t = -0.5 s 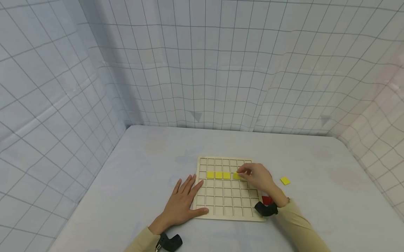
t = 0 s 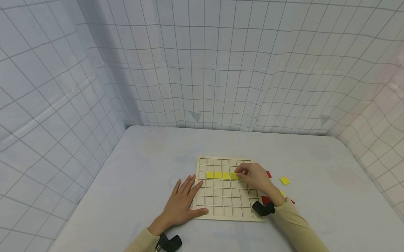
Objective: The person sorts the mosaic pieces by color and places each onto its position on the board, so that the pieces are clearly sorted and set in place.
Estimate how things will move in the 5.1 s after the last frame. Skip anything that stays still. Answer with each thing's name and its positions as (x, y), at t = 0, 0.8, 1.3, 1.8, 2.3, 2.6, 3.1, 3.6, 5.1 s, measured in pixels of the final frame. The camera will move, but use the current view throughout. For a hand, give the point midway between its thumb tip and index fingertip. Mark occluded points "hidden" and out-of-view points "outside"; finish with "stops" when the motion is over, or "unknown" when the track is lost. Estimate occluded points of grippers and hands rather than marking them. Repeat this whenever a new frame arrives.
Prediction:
right hand: (230, 174) (230, 175) (229, 175) (233, 178) (251, 182) (264, 178) (275, 179) stops

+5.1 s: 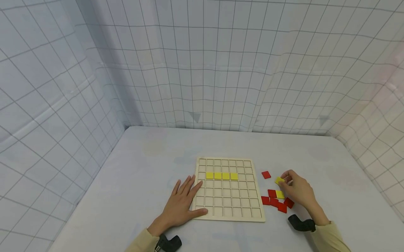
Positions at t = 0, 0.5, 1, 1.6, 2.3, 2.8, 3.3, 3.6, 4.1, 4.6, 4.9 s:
yellow square mosaic tile: (280, 181) (273, 179) (263, 178) (250, 179) (243, 178) stops
right hand: (274, 181) (269, 179) (259, 178) (246, 177) (238, 176) (237, 175) (237, 175) (237, 175) (240, 176) (257, 177) (264, 183)

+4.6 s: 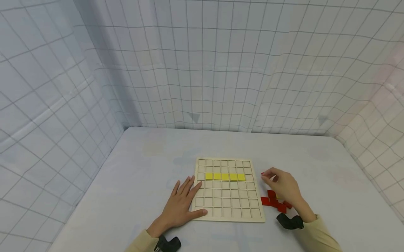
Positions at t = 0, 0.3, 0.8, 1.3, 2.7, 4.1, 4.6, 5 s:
yellow square mosaic tile: hidden (279, 195) (279, 193) (279, 192) (279, 189) (281, 183) (278, 182) (269, 181)
right hand: (256, 178) (264, 183) (267, 192) (268, 192) (269, 191) (272, 185) (271, 183) (263, 180)

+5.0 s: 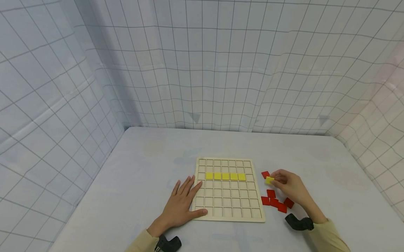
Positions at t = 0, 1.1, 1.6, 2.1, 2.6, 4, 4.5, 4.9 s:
yellow square mosaic tile: (270, 181) (251, 178) stops
right hand: (264, 180) (246, 177) (245, 176) (244, 175) (244, 176) (256, 176) (260, 179) (261, 181)

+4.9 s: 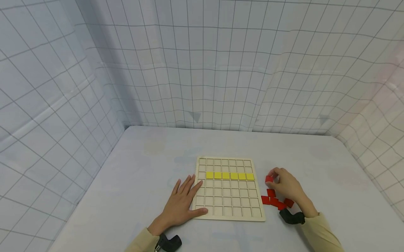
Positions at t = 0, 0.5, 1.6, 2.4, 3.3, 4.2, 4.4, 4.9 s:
red square mosaic tile: (269, 179) (269, 180) (256, 179) (224, 182) (209, 182) stops
right hand: (261, 181) (261, 181) (251, 180) (219, 182) (205, 182) (204, 181) (205, 182) (222, 182)

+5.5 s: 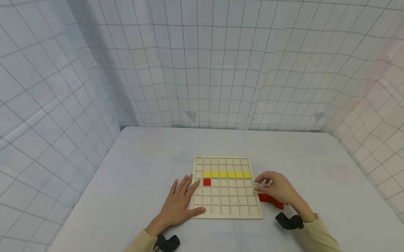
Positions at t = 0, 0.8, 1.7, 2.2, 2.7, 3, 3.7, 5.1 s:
red square mosaic tile: (268, 190) (268, 190) (269, 188) (268, 186) (265, 182) (256, 181) (229, 182) (216, 182)
right hand: (248, 186) (259, 190) (261, 189) (261, 186) (258, 182) (249, 182) (225, 182) (210, 180)

